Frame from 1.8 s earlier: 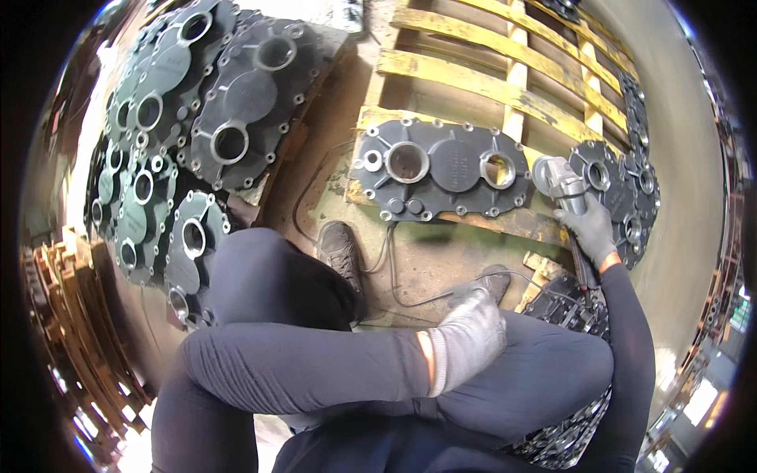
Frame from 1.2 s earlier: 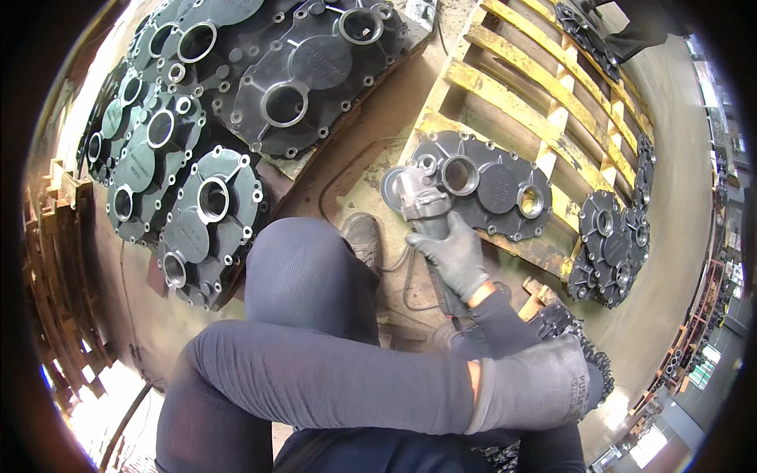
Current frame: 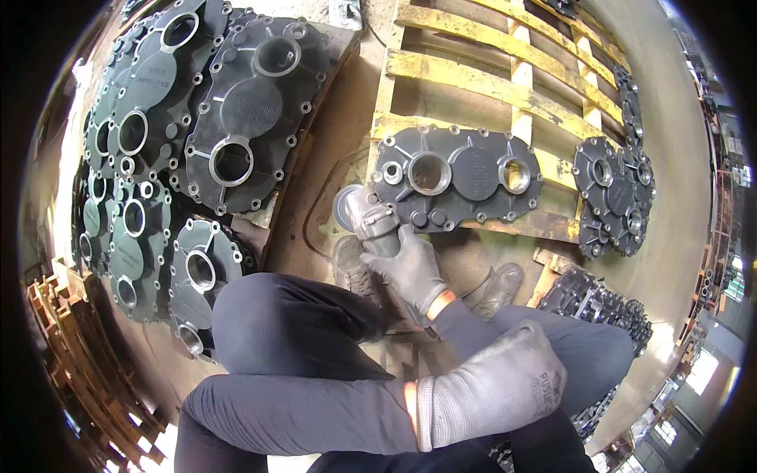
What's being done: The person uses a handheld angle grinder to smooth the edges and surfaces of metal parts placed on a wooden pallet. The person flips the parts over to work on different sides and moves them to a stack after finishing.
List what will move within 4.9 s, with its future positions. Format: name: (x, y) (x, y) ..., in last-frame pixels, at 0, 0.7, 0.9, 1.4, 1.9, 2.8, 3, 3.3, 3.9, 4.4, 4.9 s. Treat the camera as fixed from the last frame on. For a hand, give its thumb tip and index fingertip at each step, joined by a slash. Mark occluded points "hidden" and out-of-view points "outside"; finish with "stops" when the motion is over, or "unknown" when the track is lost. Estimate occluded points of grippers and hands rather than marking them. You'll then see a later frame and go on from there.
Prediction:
handheld angle grinder: (382, 241) (375, 226) (441, 237) (665, 282) (658, 281) (653, 267) (651, 256) (653, 268) (646, 252) (644, 260) (644, 248)
dark gray metal gearbox cover: (461, 176) (461, 176) (461, 176) (461, 176) (461, 171) (449, 192) (446, 196) (439, 195) (443, 196) (473, 179) (471, 171)
left hand: (523, 392)/(520, 381) (526, 373)/(524, 359) (537, 402)/(557, 377) (502, 277)/(497, 265) (481, 233)/(478, 221) (484, 236)/(507, 211) (490, 233)/(507, 221) (425, 176)/(420, 165) (428, 176)/(420, 180) (481, 147)/(475, 144) (488, 233)/(492, 224)
right hand: (366, 254)/(394, 236) (356, 241)/(381, 217) (415, 253)/(426, 224) (704, 258)/(681, 232) (694, 253)/(675, 238) (687, 235)/(662, 225) (683, 228)/(657, 213) (685, 233)/(675, 205) (675, 216)/(652, 212) (673, 230)/(647, 220) (670, 224)/(645, 215)

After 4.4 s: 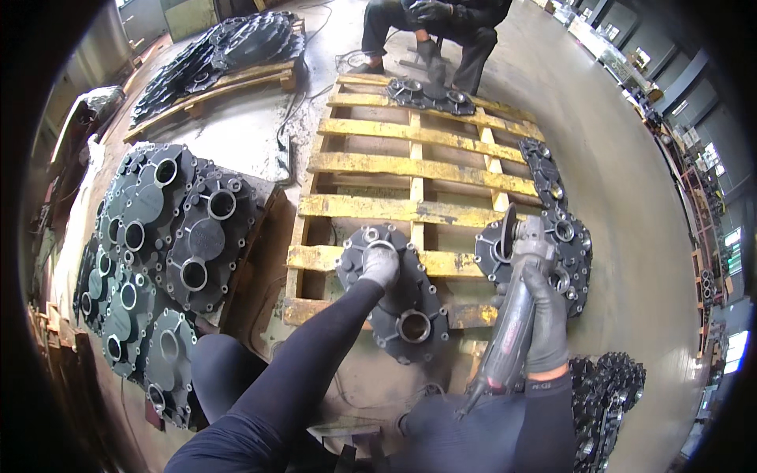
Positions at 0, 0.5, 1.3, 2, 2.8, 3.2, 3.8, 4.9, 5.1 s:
handheld angle grinder: (516, 310) (507, 298) (490, 302) (499, 295) (480, 297) (479, 311) (489, 311) (503, 318) (499, 320)
dark gray metal gearbox cover: (395, 292) (394, 286) (348, 274) (339, 279) (365, 290) (356, 286) (346, 274) (349, 285) (350, 287)
left hand: (391, 263)/(387, 262) (412, 336)/(417, 328) (323, 304)/(329, 302) (378, 260)/(378, 258) (308, 296)/(290, 298) (291, 306)/(287, 307) (392, 276)/(387, 274) (394, 290)/(390, 288) (390, 294)/(390, 291)
right hand: (532, 266)/(515, 272) (521, 262)/(504, 269) (497, 255)/(482, 263) (512, 255)/(498, 262) (482, 259)/(475, 269) (479, 265)/(470, 277) (491, 273)/(481, 284) (502, 282)/(496, 291) (494, 286)/(491, 292)

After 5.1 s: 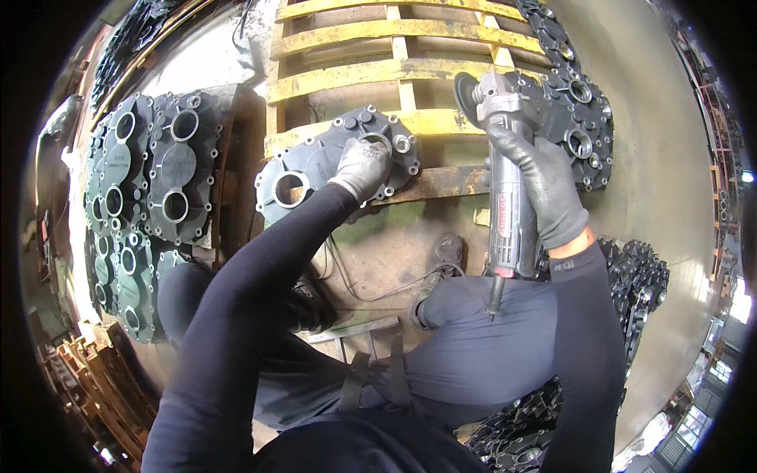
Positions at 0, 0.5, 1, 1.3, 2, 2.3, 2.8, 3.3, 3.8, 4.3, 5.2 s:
handheld angle grinder: (510, 177) (491, 182) (459, 208) (456, 205) (456, 205) (461, 203) (457, 195) (461, 199) (469, 203) (466, 206) (439, 218)
left hand: (381, 163)/(380, 160) (388, 304)/(375, 291) (384, 332)/(377, 320) (406, 330)/(400, 318) (400, 324)/(392, 313) (401, 322)/(395, 310) (399, 319)/(396, 305) (402, 324)/(396, 312) (403, 320)/(396, 310) (403, 320)/(394, 315) (416, 321)/(406, 312)
right hand: (497, 129)/(496, 142) (477, 195)/(491, 180) (446, 220)/(461, 207) (441, 216)/(460, 204) (440, 215)/(461, 203) (445, 215)/(468, 204) (445, 211)/(468, 189) (452, 216)/(472, 196) (456, 217)/(477, 197) (450, 219)/(471, 206) (429, 238)/(442, 209)

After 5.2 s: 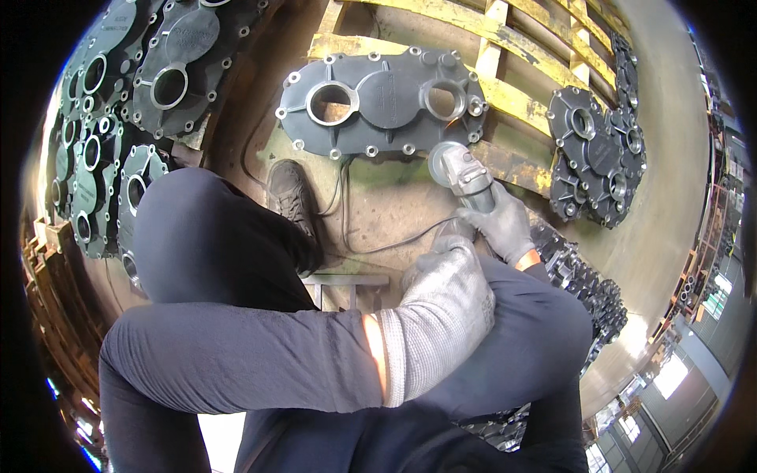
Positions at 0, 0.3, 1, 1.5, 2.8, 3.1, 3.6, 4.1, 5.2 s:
handheld angle grinder: (478, 196) (476, 197) (475, 196) (474, 198) (505, 184) (470, 193) (437, 199) (427, 213) (407, 194)
left hand: (455, 309)/(443, 296) (458, 314)/(452, 291) (455, 313)/(445, 295) (456, 319)/(447, 301) (444, 313)/(435, 299) (432, 314)/(429, 300) (425, 287)/(429, 274) (428, 301)/(430, 283) (432, 314)/(436, 299)
right hand: (463, 213)/(481, 187) (462, 216)/(482, 191) (458, 211)/(476, 187) (458, 217)/(474, 188) (493, 205)/(503, 161) (453, 212)/(471, 192) (416, 217)/(435, 212) (404, 235)/(435, 222) (387, 211)/(411, 195)

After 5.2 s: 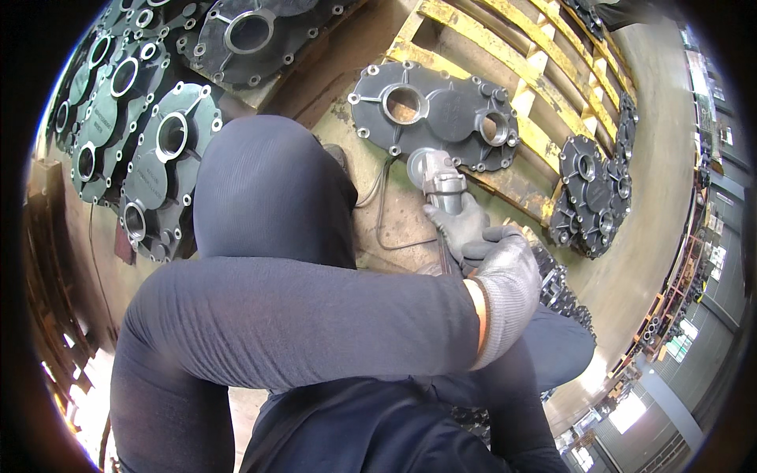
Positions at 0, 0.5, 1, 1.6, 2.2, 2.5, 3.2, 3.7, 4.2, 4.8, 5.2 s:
handheld angle grinder: (446, 199) (445, 211) (445, 208) (419, 208) (418, 198) (415, 196) (418, 197) (405, 202) (386, 179) (386, 174) (398, 189)
left hand: (481, 299)/(482, 287) (470, 285)/(475, 277) (475, 293)/(477, 283) (467, 273)/(470, 260) (480, 295)/(478, 282) (478, 293)/(473, 280) (461, 273)/(473, 271) (477, 317)/(478, 296) (483, 300)/(481, 278) (476, 296)/(475, 279) (466, 301)/(473, 285)
right hand: (428, 211)/(447, 201) (432, 219)/(449, 212) (431, 224)/(450, 215) (400, 223)/(421, 206) (399, 213)/(421, 203) (397, 211)/(422, 200) (397, 212)/(421, 203) (385, 216)/(407, 204) (363, 191)/(391, 185) (363, 187)/(392, 178) (377, 203)/(402, 193)

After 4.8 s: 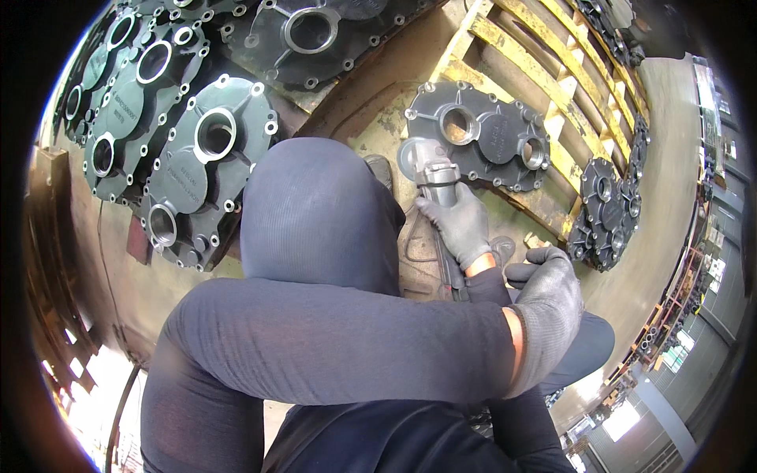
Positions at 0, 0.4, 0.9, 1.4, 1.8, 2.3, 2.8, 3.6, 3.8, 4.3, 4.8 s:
handheld angle grinder: (440, 193) (448, 208) (444, 206) (445, 221) (427, 199) (486, 222) (546, 217) (563, 189) (561, 188) (565, 210) (572, 185)
left hand: (523, 311)/(522, 296) (518, 316)/(523, 302) (506, 304)/(521, 298) (516, 306)/(518, 300) (522, 311)/(521, 297) (516, 314)/(509, 299) (526, 318)/(523, 307) (535, 314)/(527, 310) (536, 312)/(529, 307) (539, 311)/(528, 304) (537, 305)/(531, 300)
right hand: (419, 204)/(443, 196) (430, 220)/(451, 210) (425, 217)/(446, 208) (427, 232)/(446, 221) (413, 217)/(437, 203) (468, 234)/(482, 228) (535, 212)/(534, 215) (552, 193)/(565, 191) (550, 195)/(564, 191) (556, 221)/(575, 200) (563, 184)/(568, 187)

